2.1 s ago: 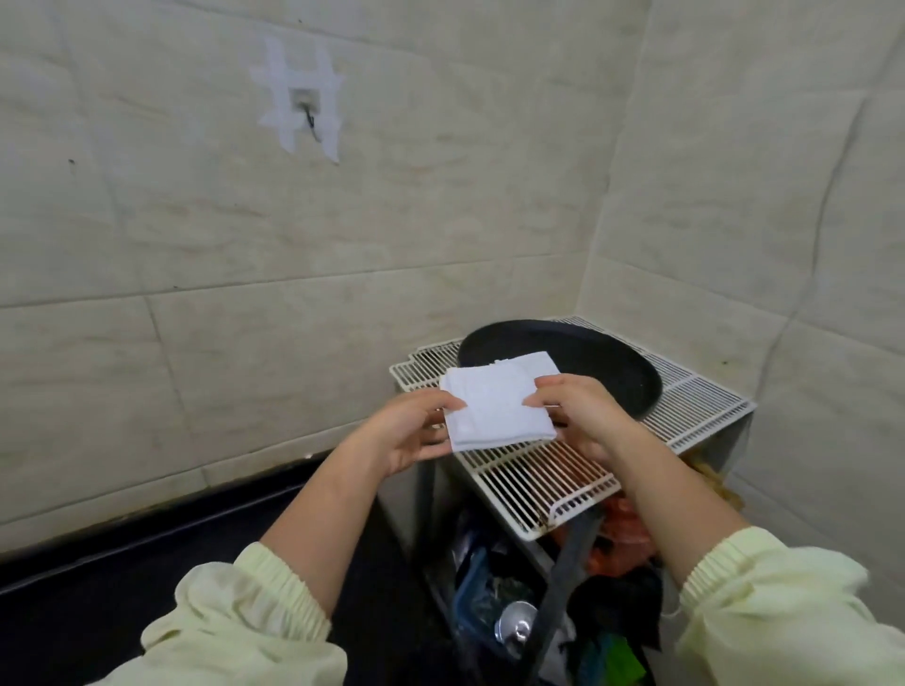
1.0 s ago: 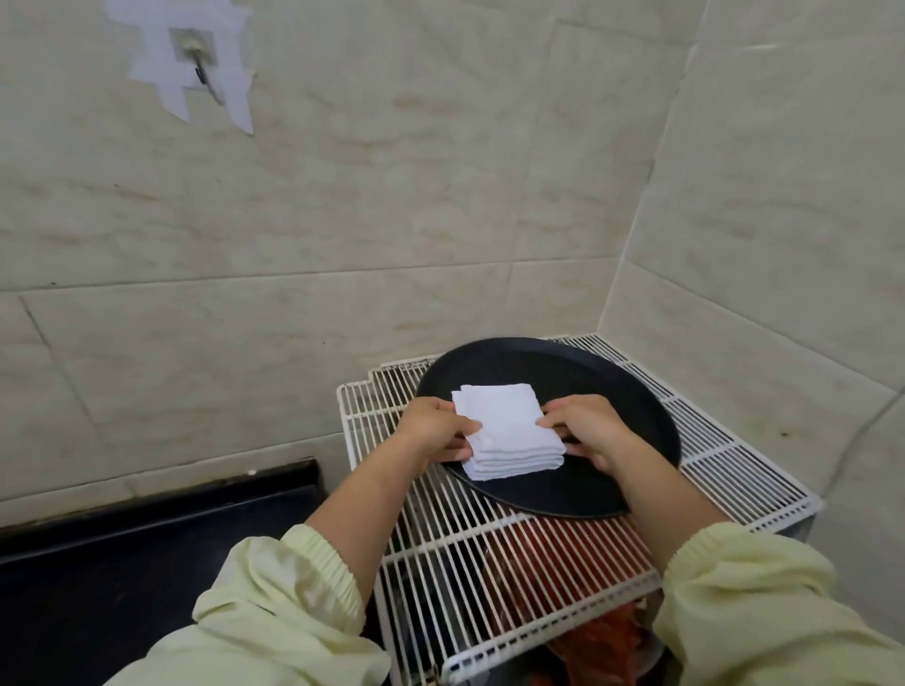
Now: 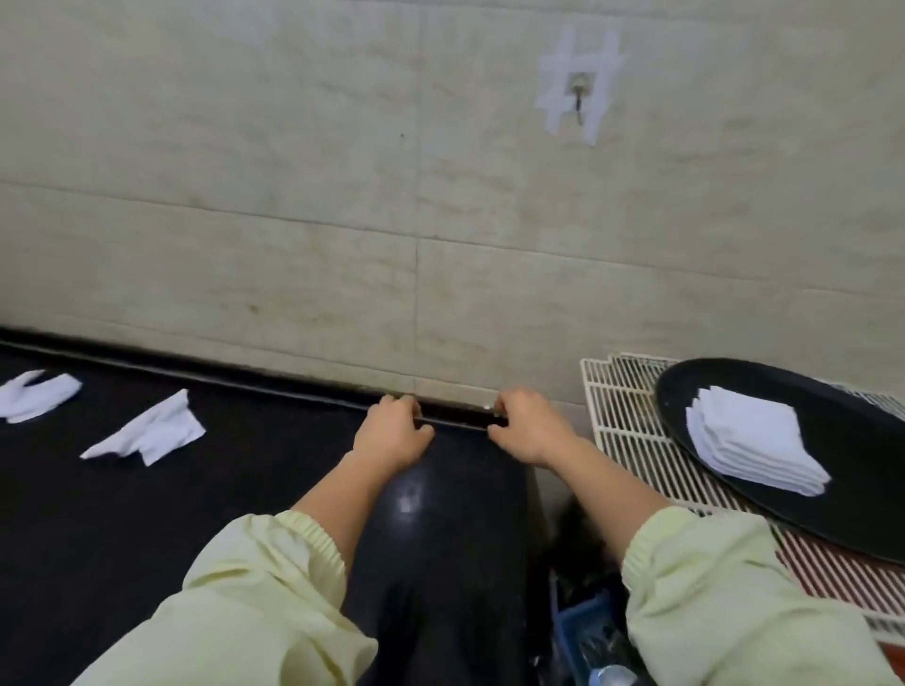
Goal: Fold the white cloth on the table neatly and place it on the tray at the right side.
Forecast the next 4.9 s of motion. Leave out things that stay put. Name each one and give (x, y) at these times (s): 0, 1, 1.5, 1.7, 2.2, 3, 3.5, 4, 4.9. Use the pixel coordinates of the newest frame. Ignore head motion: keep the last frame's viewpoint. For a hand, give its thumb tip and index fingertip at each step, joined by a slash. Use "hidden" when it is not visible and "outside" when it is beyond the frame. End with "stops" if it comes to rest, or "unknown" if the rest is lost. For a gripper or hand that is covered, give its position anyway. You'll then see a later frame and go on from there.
white cloth: (153, 430) (153, 430) (140, 430) (143, 432) (145, 428) (116, 396) (93, 428) (103, 479) (131, 481)
left hand: (427, 426)/(416, 414) (65, 453)/(63, 437) (59, 460)/(59, 440) (71, 460)/(71, 443) (81, 438)/(85, 438) (49, 347)/(53, 350) (1, 410)/(12, 409) (13, 468)/(31, 459) (69, 442)/(80, 438)
right hand: (489, 425)/(498, 414) (138, 447)/(158, 432) (135, 440)/(154, 427) (132, 436)/(152, 418) (134, 445)/(145, 437) (126, 362)/(143, 364) (124, 422)/(133, 420) (140, 469)/(145, 474) (181, 445)/(193, 450)

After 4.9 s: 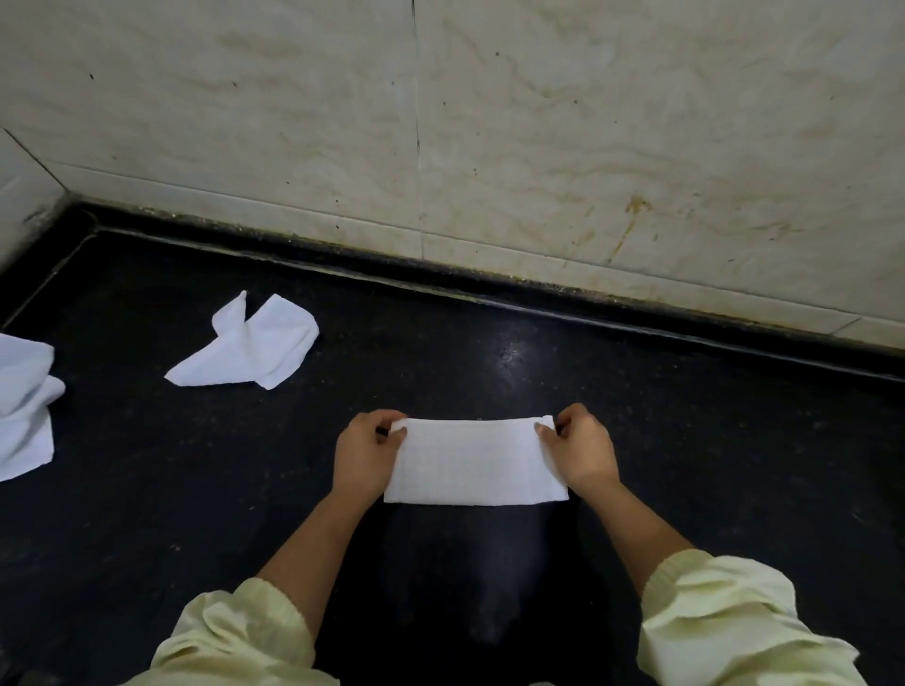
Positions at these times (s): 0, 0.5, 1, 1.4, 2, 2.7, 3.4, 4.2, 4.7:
white cloth: (474, 461) (472, 466) (472, 468) (466, 469) (426, 460) (429, 466) (426, 463) (461, 429) (610, 474)
left hand: (401, 426)/(405, 415) (412, 492)/(404, 476) (410, 493)/(403, 473) (394, 477)/(391, 458) (390, 475)/(388, 454) (403, 474)/(387, 453) (392, 472)/(382, 463) (436, 440)/(452, 439) (580, 473)/(580, 440)
right hand: (542, 421)/(557, 427) (543, 489)/(562, 488) (548, 488)/(556, 493) (536, 449)/(547, 459) (425, 474)/(425, 460) (485, 447)/(483, 448) (451, 458)/(461, 460) (482, 424)/(479, 408) (650, 494)/(643, 458)

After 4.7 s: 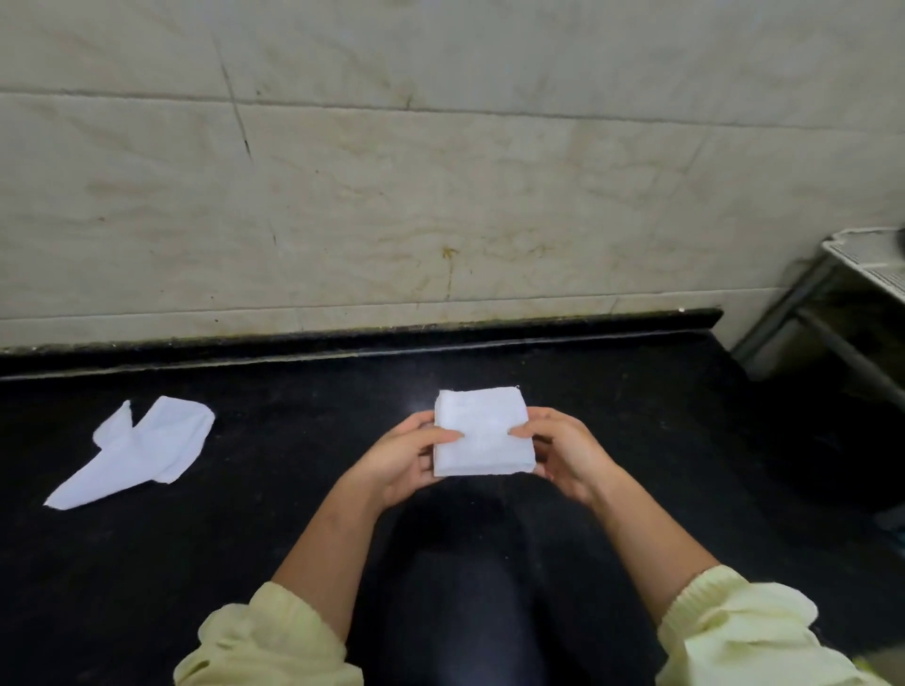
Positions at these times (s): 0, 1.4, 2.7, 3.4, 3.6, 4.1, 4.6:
white cloth: (482, 431) outside outside outside outside outside hidden
left hand: (460, 436)/(458, 418) outside outside outside outside (873, 353)/(834, 341) (596, 519)/(557, 499)
right hand: (510, 435)/(503, 415) outside outside outside outside (901, 353)/(884, 340) (635, 470)/(612, 439)

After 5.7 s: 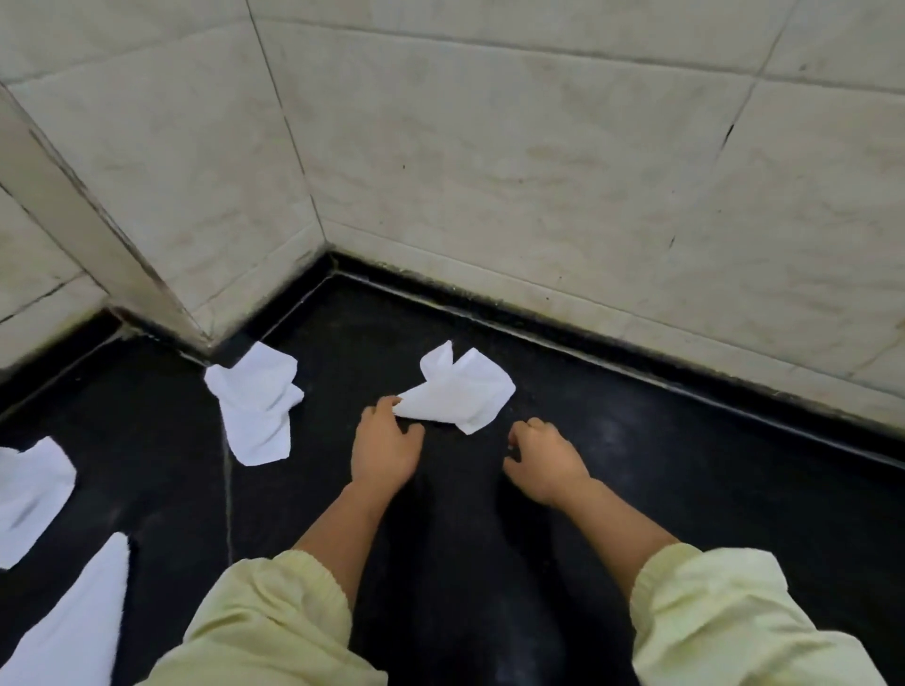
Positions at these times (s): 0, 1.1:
white cloth: (458, 392) (454, 416)
left hand: (414, 425)/(399, 398) (404, 357)/(406, 362)
right hand: (506, 456)/(512, 441) (533, 407)/(543, 406)

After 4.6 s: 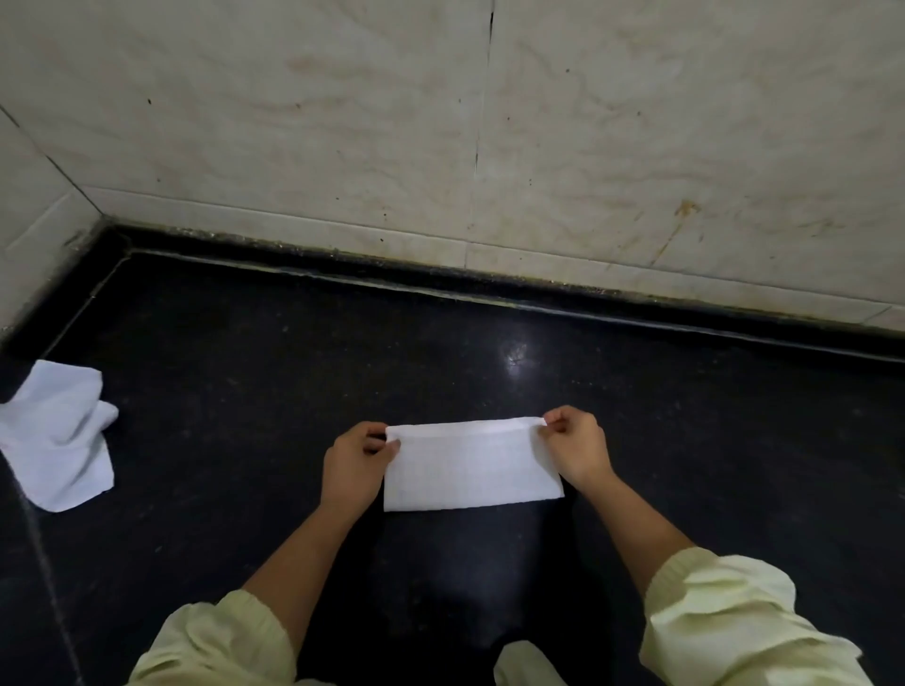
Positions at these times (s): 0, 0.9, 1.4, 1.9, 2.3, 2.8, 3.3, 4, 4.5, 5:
white cloth: (471, 464) (467, 462) (460, 461) (427, 459) (427, 461) (434, 466) (430, 458) (498, 424) (749, 467) outside
left hand: (395, 440)/(389, 430) (410, 497)/(400, 472) (408, 494)/(394, 465) (389, 476)/(379, 468) (377, 470)/(378, 468) (395, 484)/(382, 454) (393, 472)/(389, 466) (473, 432)/(484, 415) (769, 489)/(762, 462) outside
right hand: (547, 429)/(541, 425) (536, 475)/(554, 473) (518, 445)/(523, 451) (410, 466)/(417, 471) (398, 476)/(394, 487) (468, 456)/(472, 460) (438, 447)/(452, 447) (524, 423)/(526, 413) (870, 526)/(856, 501) outside

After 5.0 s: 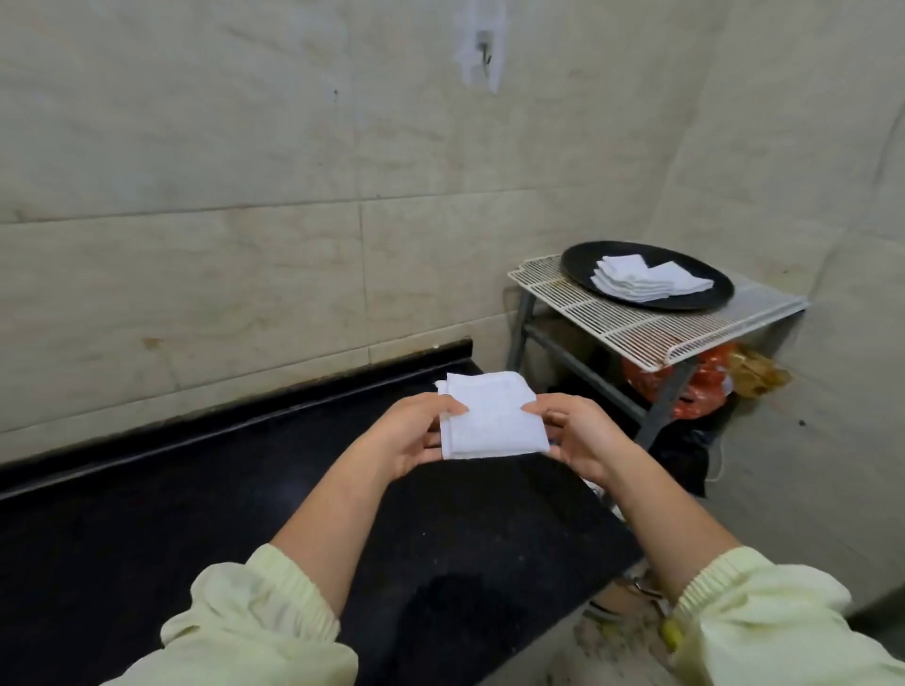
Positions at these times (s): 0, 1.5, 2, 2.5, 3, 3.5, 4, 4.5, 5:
white cloth: (492, 416) (675, 274) (667, 284) (668, 276) (668, 276) hidden hidden hidden hidden
left hand: (465, 410)/(466, 400) (678, 257)/(666, 243) (666, 265)/(659, 253) (637, 245)/(630, 244) (477, 334)/(457, 330) (164, 572)/(120, 570) outside outside outside
right hand: (525, 410)/(517, 404) (708, 255)/(703, 255) (700, 272)/(701, 272) (663, 246)/(657, 242) (511, 323)/(501, 305) (241, 512)/(223, 470) outside outside outside

